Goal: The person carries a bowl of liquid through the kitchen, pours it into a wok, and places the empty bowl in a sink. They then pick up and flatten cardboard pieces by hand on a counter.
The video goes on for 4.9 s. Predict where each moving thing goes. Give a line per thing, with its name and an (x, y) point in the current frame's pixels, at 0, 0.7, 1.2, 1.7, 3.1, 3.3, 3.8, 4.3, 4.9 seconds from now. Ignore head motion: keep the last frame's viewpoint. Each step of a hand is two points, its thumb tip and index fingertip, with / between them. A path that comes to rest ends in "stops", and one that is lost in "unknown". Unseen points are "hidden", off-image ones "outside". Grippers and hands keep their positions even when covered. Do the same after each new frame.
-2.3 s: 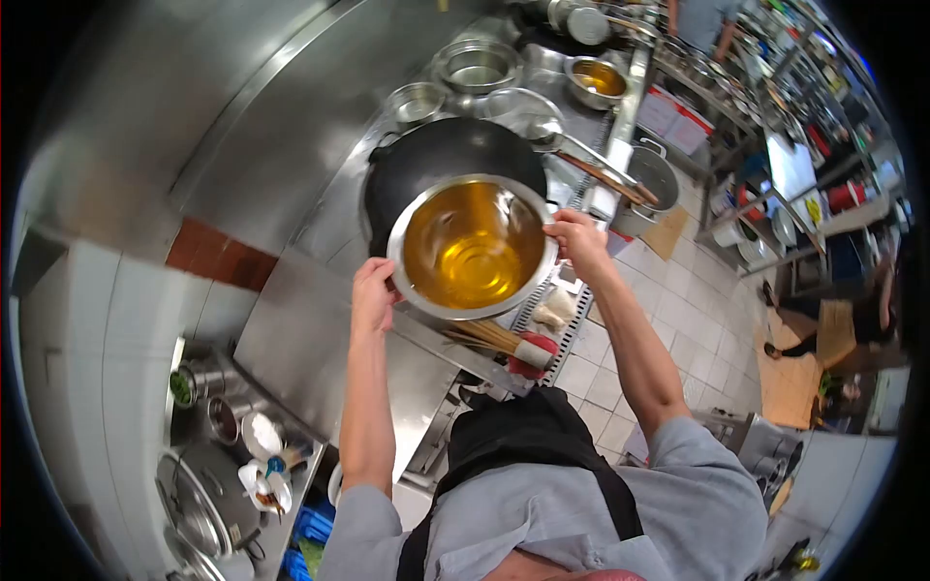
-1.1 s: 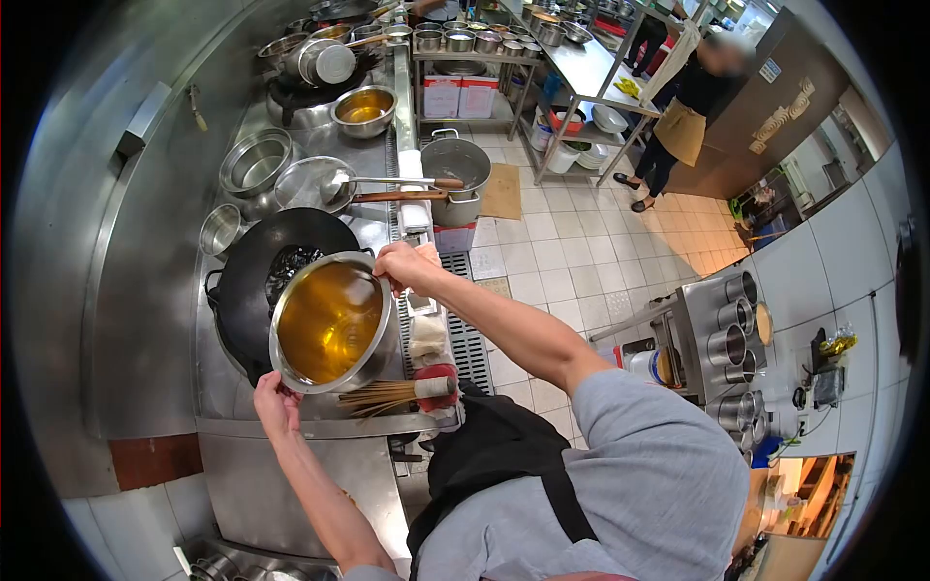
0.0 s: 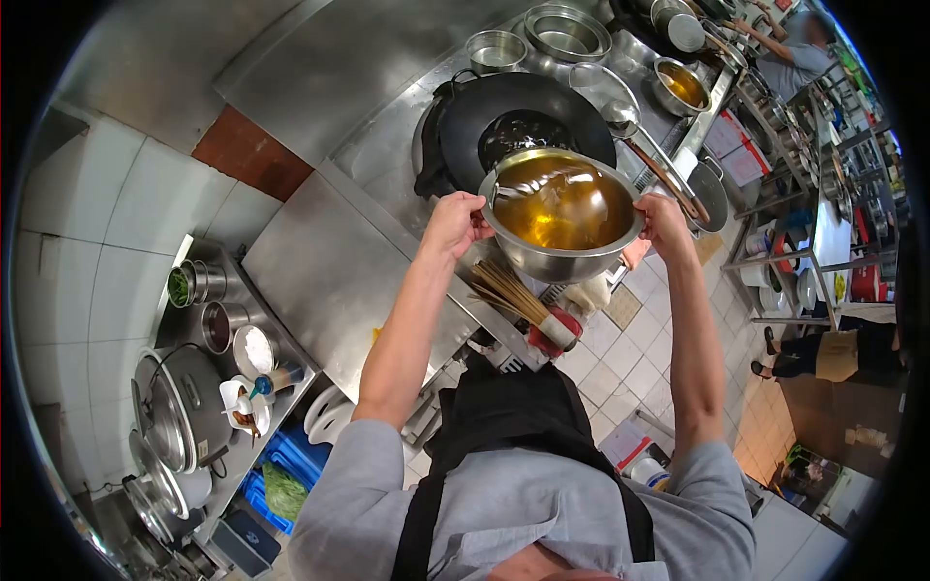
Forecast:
large steel bowl of oil: (561, 214) (565, 214) (581, 211) (572, 194) (537, 217) (540, 221) (561, 249) (628, 319) (709, 448)
left hand: (482, 197)/(484, 200) (483, 197)/(485, 201) (492, 201)/(491, 203) (478, 171)/(480, 176) (425, 181)/(431, 185) (427, 178)/(433, 181) (456, 188)/(460, 195) (552, 246)/(552, 254) (711, 387)/(710, 392)
right hand: (639, 201)/(637, 204) (643, 193)/(642, 199) (651, 179)/(651, 185) (633, 210)/(632, 210) (612, 249)/(609, 247) (621, 259)/(617, 259) (633, 300)/(628, 298) (670, 373)/(668, 368) (705, 492)/(704, 489)

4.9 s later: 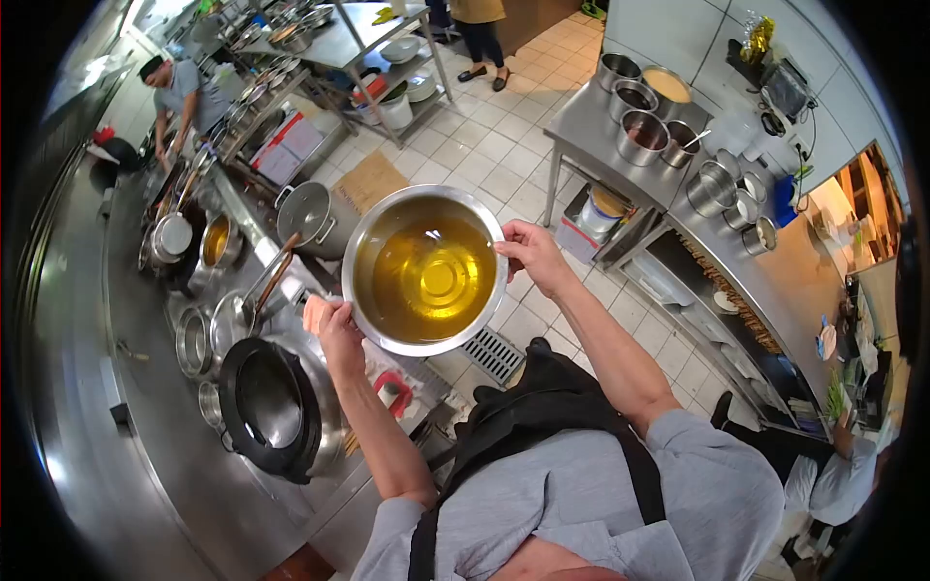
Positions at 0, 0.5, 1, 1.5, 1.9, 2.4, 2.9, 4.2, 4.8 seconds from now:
large steel bowl of oil: (426, 270) (549, 138) (585, 110) (591, 106) (590, 106) (591, 104) (590, 103) (604, 101) (602, 102)
left hand: (351, 299)/(353, 301) (480, 132)/(482, 136) (543, 81)/(545, 85) (553, 74)/(553, 78) (552, 73)/(551, 79) (551, 73)/(549, 78) (553, 70)/(551, 76) (565, 66)/(564, 75) (501, 100)/(521, 96)
right hand: (503, 241)/(501, 241) (609, 150)/(607, 149) (625, 133)/(625, 133) (627, 127)/(626, 127) (627, 127)/(625, 128) (661, 99)/(661, 105) (677, 102)/(675, 103) (598, 82)/(596, 82) (515, 104)/(500, 92)

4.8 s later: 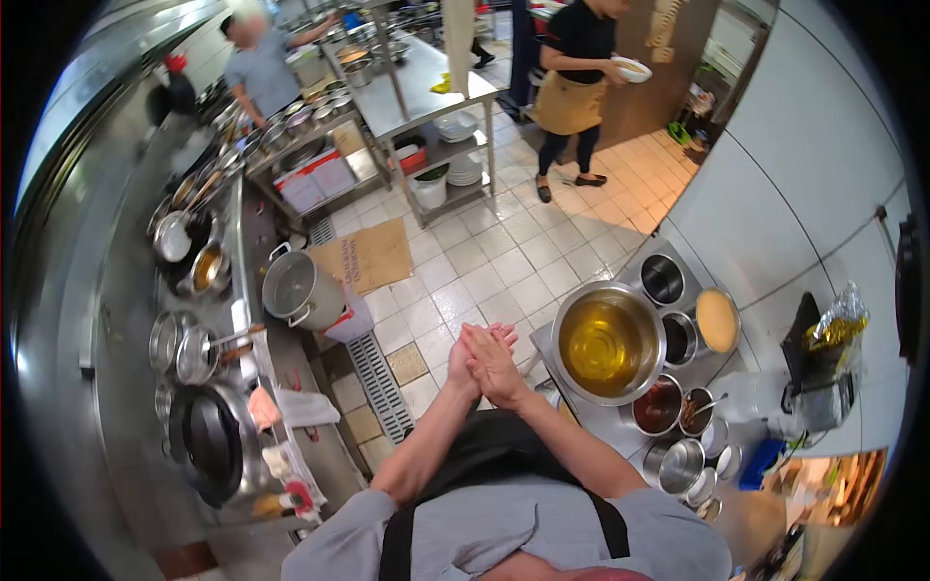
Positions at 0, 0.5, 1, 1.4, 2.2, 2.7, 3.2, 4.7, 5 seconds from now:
left hand: (475, 323)/(502, 324) (376, 466)/(405, 455) (446, 578)/(449, 580) outside outside outside unknown
right hand: (469, 363)/(465, 334) (420, 446)/(409, 434) (468, 465)/(469, 456) (416, 482)/(416, 476) outside outside unknown

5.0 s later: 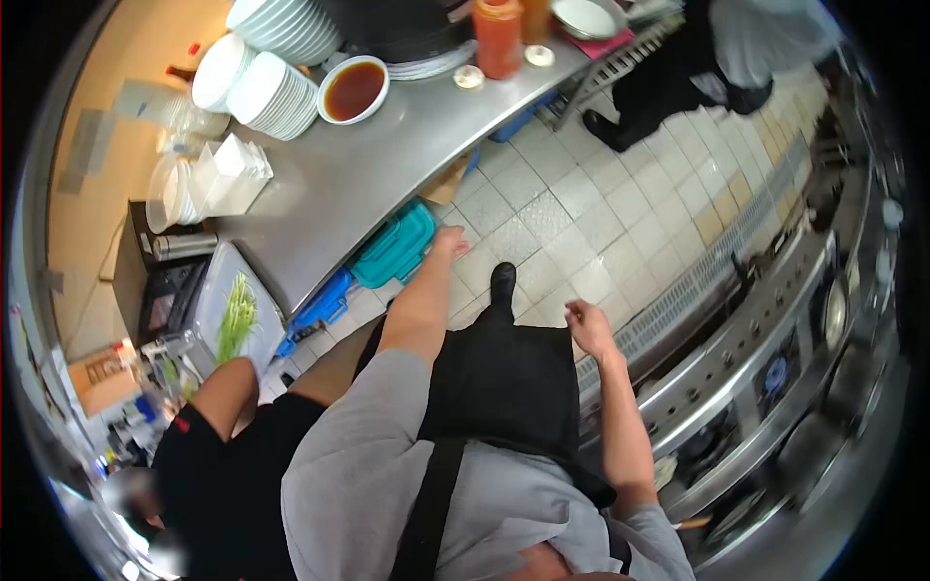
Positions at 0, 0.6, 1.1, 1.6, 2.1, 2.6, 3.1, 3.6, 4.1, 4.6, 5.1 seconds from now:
large plain cardboard sheet: (446, 182) (454, 176) (484, 201) (466, 356) (426, 397) (343, 427) (338, 487) (326, 533) (281, 541) (261, 538) (225, 563)
smaller printed cardboard sheet: hidden (435, 197) (517, 272) (513, 406) (474, 434) (399, 454) (394, 488) (373, 501) (311, 529) (269, 544) (238, 567)
left hand: (463, 228)/(459, 229) (450, 190)/(444, 188) (547, 282)/(536, 278) (558, 432)/(546, 428) (489, 432)/(485, 428) (420, 457)/(420, 449) (417, 489)/(417, 481) (379, 492)/(376, 483) (276, 575)/(281, 576) outside (257, 569)/(254, 557)
right hand: (569, 314)/(569, 307) (467, 144)/(464, 144) (607, 190)/(601, 187) (555, 247)/(543, 245) (440, 369)/(440, 357) (357, 411)/(359, 405) (341, 473)/(345, 466) (316, 523)/(320, 517) (273, 535)/(275, 530) (246, 535)/(247, 529) (209, 556)/(210, 555)

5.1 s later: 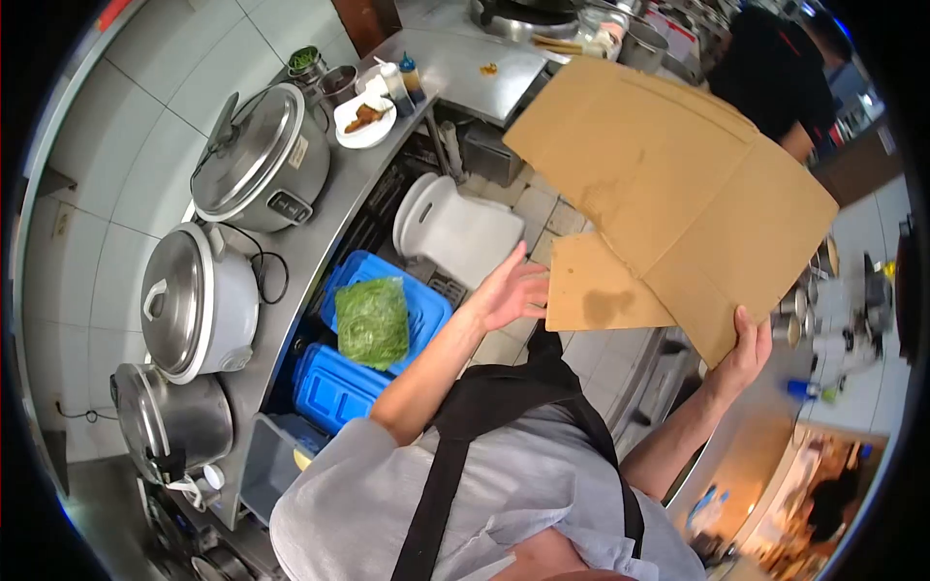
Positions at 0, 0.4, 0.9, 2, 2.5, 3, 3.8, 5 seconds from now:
large plain cardboard sheet: (676, 189) (597, 2) outside outside (460, 14) (448, 62) (453, 63) (476, 45)
smaller printed cardboard sheet: (599, 288) (562, 76) (469, 50) (478, 38) (483, 23) (483, 23) (483, 23) hidden
left hand: (522, 247)/(549, 271) (535, 42)/(534, 34) (482, 83)/(471, 79) (515, 67)/(494, 60) (465, 55)/(468, 58) (457, 92)/(450, 99) (459, 97)/(453, 104) unknown
right hand: (742, 305)/(741, 285) (688, 63)/(682, 55) outside outside (523, 26)/(520, 30) (533, 56)/(529, 49) (527, 56)/(531, 57) (539, 41)/(537, 32)

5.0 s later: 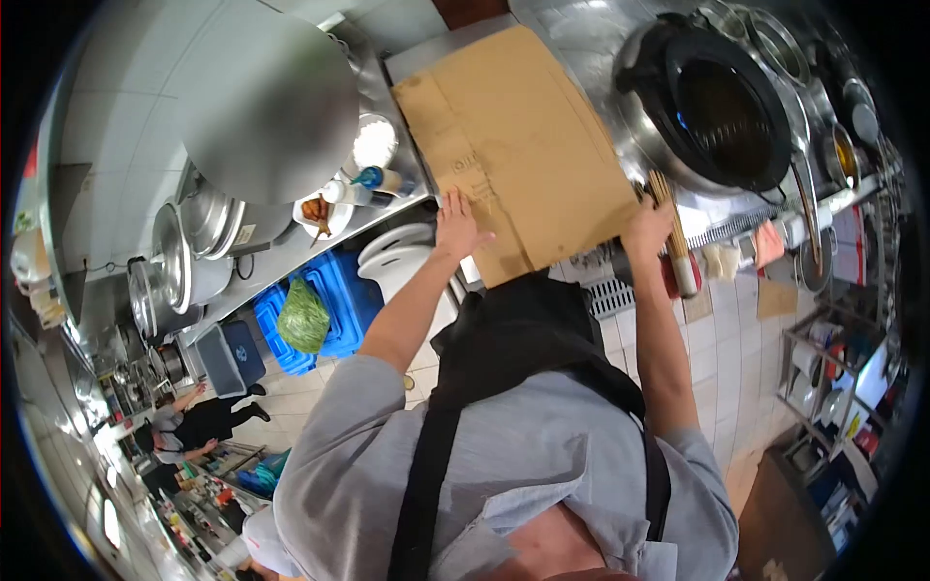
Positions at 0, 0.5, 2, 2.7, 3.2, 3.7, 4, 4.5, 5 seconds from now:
large plain cardboard sheet: (535, 150) (540, 148) (557, 140) (567, 132) (749, 116) (630, 132) (578, 178) (558, 187) (556, 201)
smaller printed cardboard sheet: hidden (455, 156) (456, 158) (448, 128) (481, 113) (474, 68) (492, 53) (459, 11) (450, 11)
right hand: (628, 211)/(644, 193) (574, 259)/(564, 214) (598, 225)/(604, 187) (629, 156)/(624, 146) (777, 243)/(780, 223) (709, 263)/(709, 248) (667, 257)/(666, 234) (637, 228)/(645, 215) (613, 69)/(585, 63)

